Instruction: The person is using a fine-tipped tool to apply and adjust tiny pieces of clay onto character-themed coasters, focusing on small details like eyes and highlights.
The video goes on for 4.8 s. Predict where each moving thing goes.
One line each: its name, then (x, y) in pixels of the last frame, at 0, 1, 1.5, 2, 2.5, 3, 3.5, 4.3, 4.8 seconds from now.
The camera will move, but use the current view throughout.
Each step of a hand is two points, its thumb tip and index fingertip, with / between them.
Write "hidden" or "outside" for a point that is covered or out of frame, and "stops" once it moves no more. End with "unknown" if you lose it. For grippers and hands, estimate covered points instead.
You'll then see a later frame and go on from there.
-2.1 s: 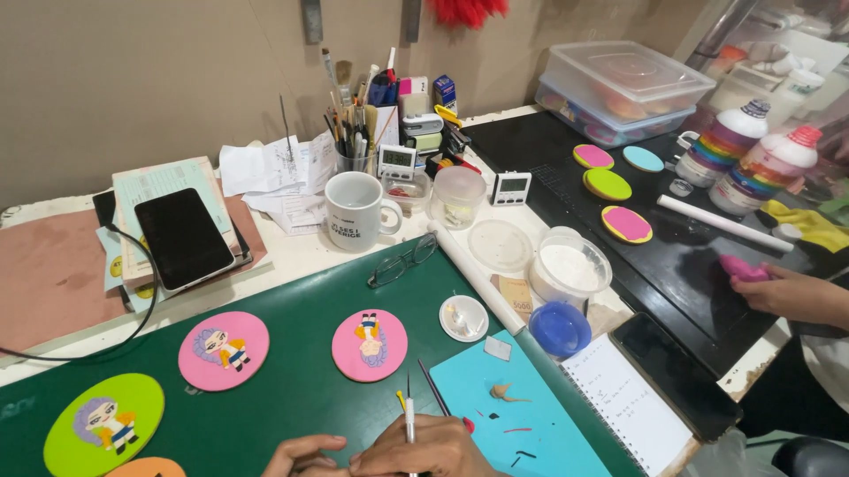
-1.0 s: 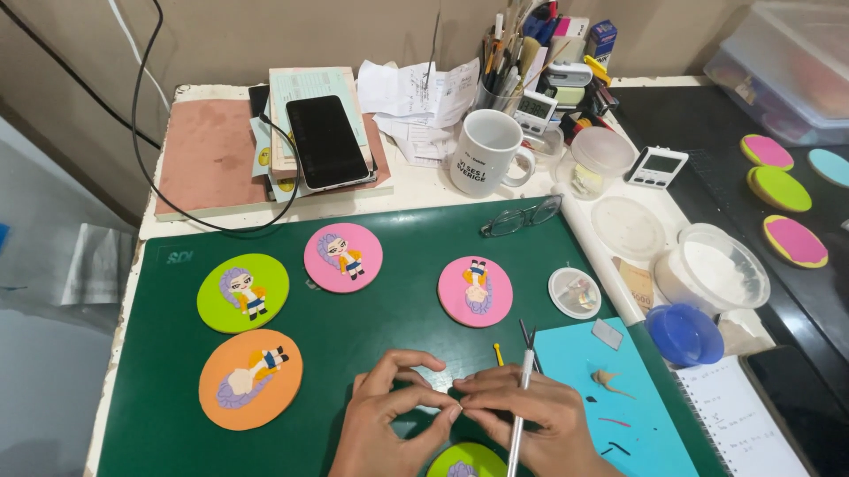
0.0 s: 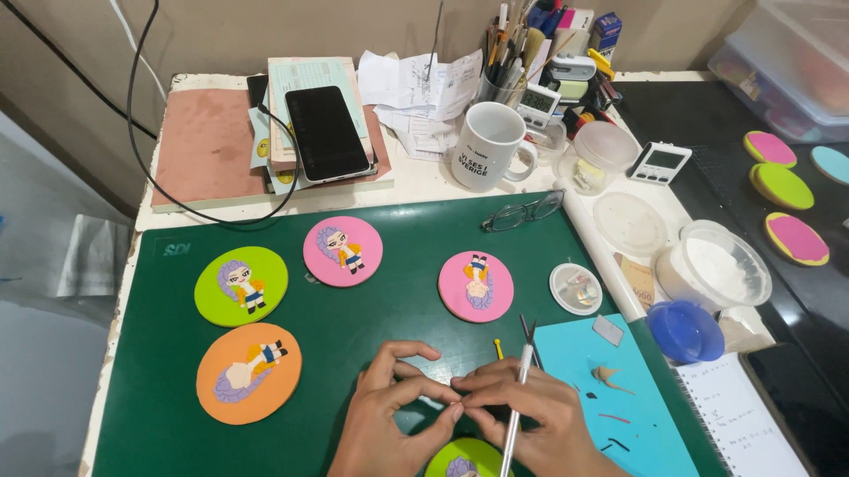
silver craft knife: (516, 408) (516, 402) (520, 403) (525, 402) (522, 421) (523, 427) (524, 427) (525, 422) (524, 469)
left hand: (458, 405)/(457, 405) (460, 409)/(460, 403) (445, 398)/(443, 396) (437, 414)/(456, 403) (464, 407)/(463, 398) (462, 411)/(463, 408) (462, 414)/(461, 414) (456, 426)/(463, 420) (435, 394)/(427, 394)
right hand: (462, 409)/(463, 405) (471, 402)/(470, 404) (471, 402)/(473, 404) (476, 399)/(476, 400) (474, 409)/(464, 401) (471, 417)/(462, 399) (472, 422)/(467, 414) (475, 415)/(475, 419) (484, 471)/(488, 471)

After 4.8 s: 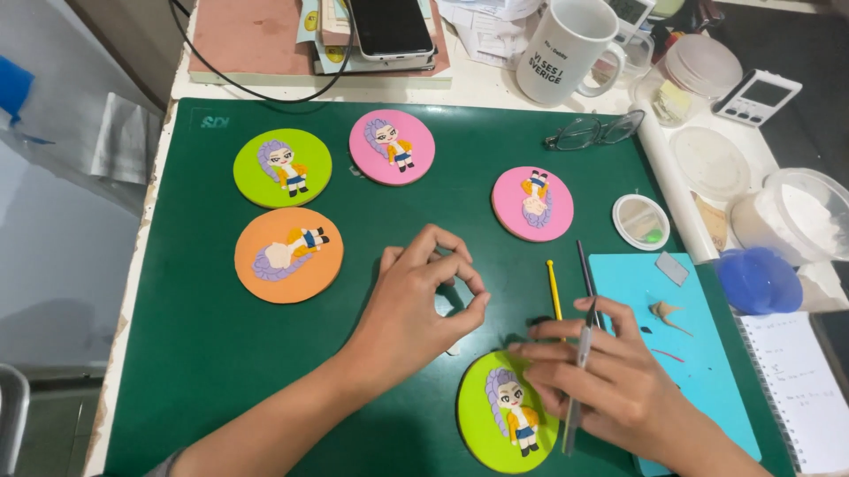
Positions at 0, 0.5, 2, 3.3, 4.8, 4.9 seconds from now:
silver craft knife: (578, 382) (571, 384) (561, 387) (571, 394) (632, 370) (651, 363)
right hand: (532, 379)/(536, 380) (526, 403)/(516, 395) (517, 404)/(498, 393) (536, 404)/(524, 412) (607, 370)/(580, 364) (624, 340)/(597, 328)

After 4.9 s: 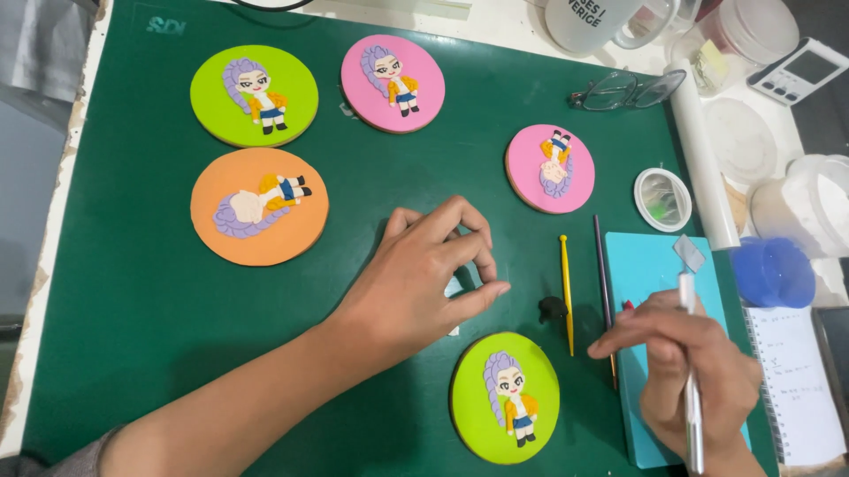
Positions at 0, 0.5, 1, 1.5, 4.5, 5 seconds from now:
silver craft knife: (691, 368) (703, 359) (693, 355) (722, 325) (614, 286) (666, 286)
green character coaster: (505, 399) (505, 399) (507, 396) (489, 253) (496, 157) (496, 157)
pink character coaster: (549, 168) (549, 168) (549, 168) (549, 168) hidden (493, 374)
left hand: (501, 288)/(482, 285) (504, 293)/(479, 293) (480, 411)/(542, 364) (488, 333)/(516, 190) (521, 414)/(536, 405) (496, 443)/(521, 359)
right hand: (665, 341)/(625, 320) (644, 325)/(628, 317) (655, 328)/(623, 329) (686, 331)/(631, 341) (571, 308)/(616, 306) (617, 276)/(623, 288)

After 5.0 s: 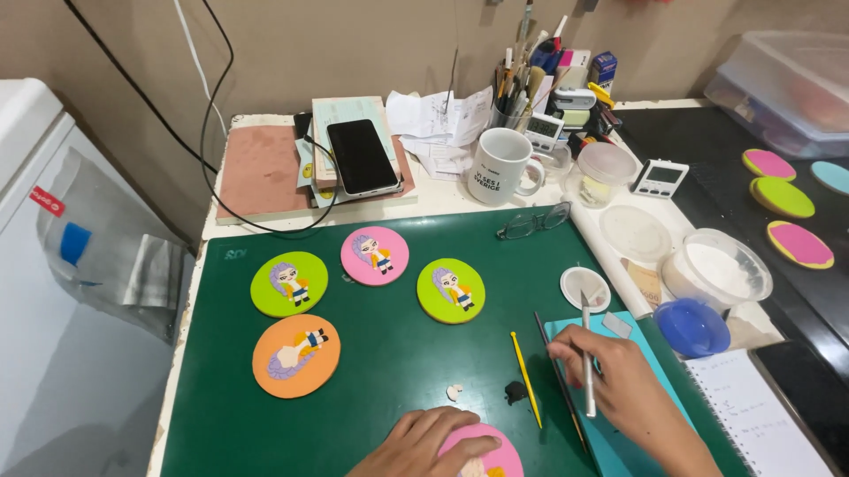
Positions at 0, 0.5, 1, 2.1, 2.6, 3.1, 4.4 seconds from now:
silver craft knife: (586, 358) (579, 397) (581, 398) (569, 387) (567, 386) (656, 363) (752, 377)
pink character coaster: (480, 457) (478, 452) (481, 466) hidden hidden (499, 459) (485, 472)
thin purple paintbrush: (561, 382) (553, 362) (544, 364) (533, 360) (534, 357) (630, 364) (752, 351)
right hand: (551, 357)/(559, 366) (565, 400)/(564, 381) (556, 400)/(571, 402) (550, 405)/(561, 398) (547, 409)/(557, 402) (629, 366)/(635, 358) (713, 365)/(716, 363)

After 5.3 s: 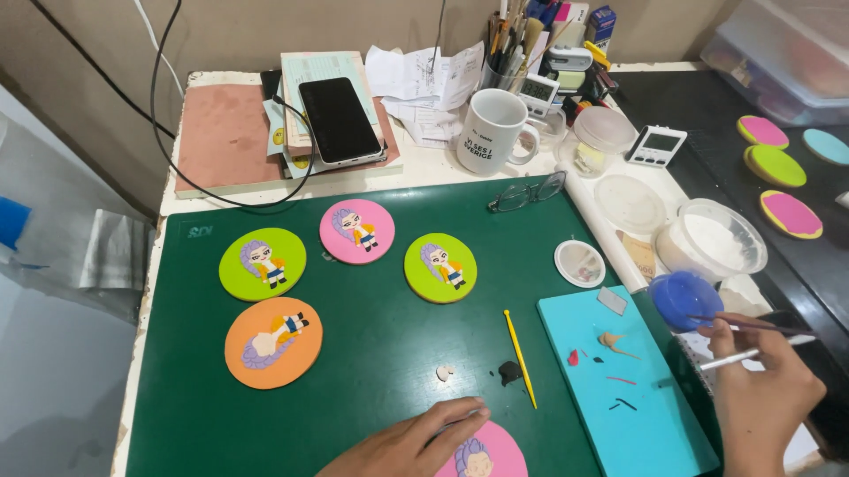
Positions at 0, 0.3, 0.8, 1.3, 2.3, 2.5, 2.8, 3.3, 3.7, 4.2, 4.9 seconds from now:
silver craft knife: (752, 352) (762, 357) (759, 357) (761, 364) (758, 366) (757, 366) (757, 367) (747, 379) (754, 389) (728, 400) (759, 391)
thin purple paintbrush: (767, 327) (768, 330) (766, 328) (743, 324) (746, 328) (748, 329) (742, 327) (741, 319) (738, 329) (732, 348) (754, 360)
left hand: outside/(484, 416) (445, 464)/(444, 445) (450, 466)/(435, 469) outside/(443, 475) (305, 470)/outside (293, 459)/outside (200, 342)/(200, 246) (24, 363)/(31, 253) (402, 438)/(355, 461) unknown
right hand: (725, 325)/(714, 331) (741, 326)/(734, 331) (738, 325)/(731, 329) (758, 323)/(751, 320) (748, 327)/(742, 327) (747, 328)/(739, 330) (748, 324)/(743, 324) (756, 322)/(747, 317) (758, 314)/(742, 310) (725, 341)/(720, 317) (737, 340)/(733, 326)

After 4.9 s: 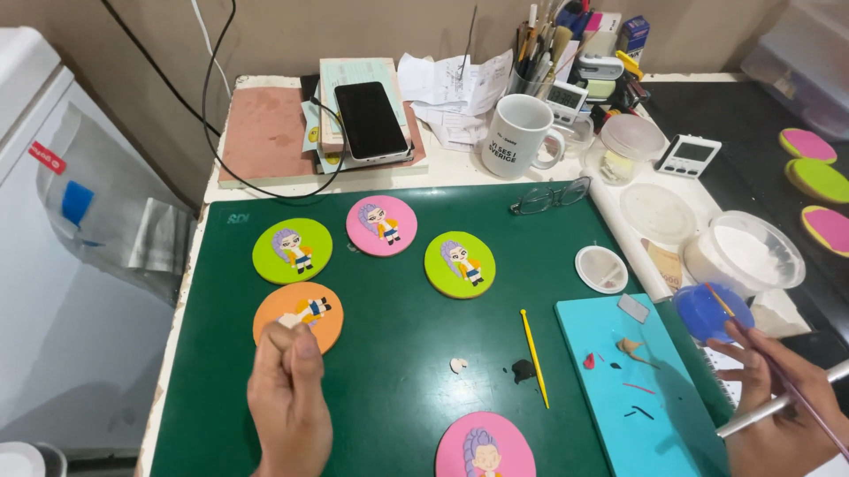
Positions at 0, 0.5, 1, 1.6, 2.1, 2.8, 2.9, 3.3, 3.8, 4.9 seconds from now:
silver craft knife: (783, 401) (782, 410) (610, 427) (592, 429) (592, 429) (583, 436) (593, 435) (580, 445) stops
thin purple paintbrush: (779, 370) (781, 367) (617, 473) outside outside outside outside outside outside outside
left hand: (304, 338)/(306, 373) (269, 299)/(273, 340) (438, 446)/(447, 394) outside/(480, 402) outside/(483, 404) (442, 439)/(486, 410) (440, 436)/(487, 410) (440, 436)/(486, 412) (442, 441)/(486, 412) (446, 443)/(486, 411)
right hand: (761, 349)/(758, 335) (769, 352)/(767, 338) (558, 451)/(546, 455) (536, 467)/outside (538, 469)/outside outside outside outside outside outside

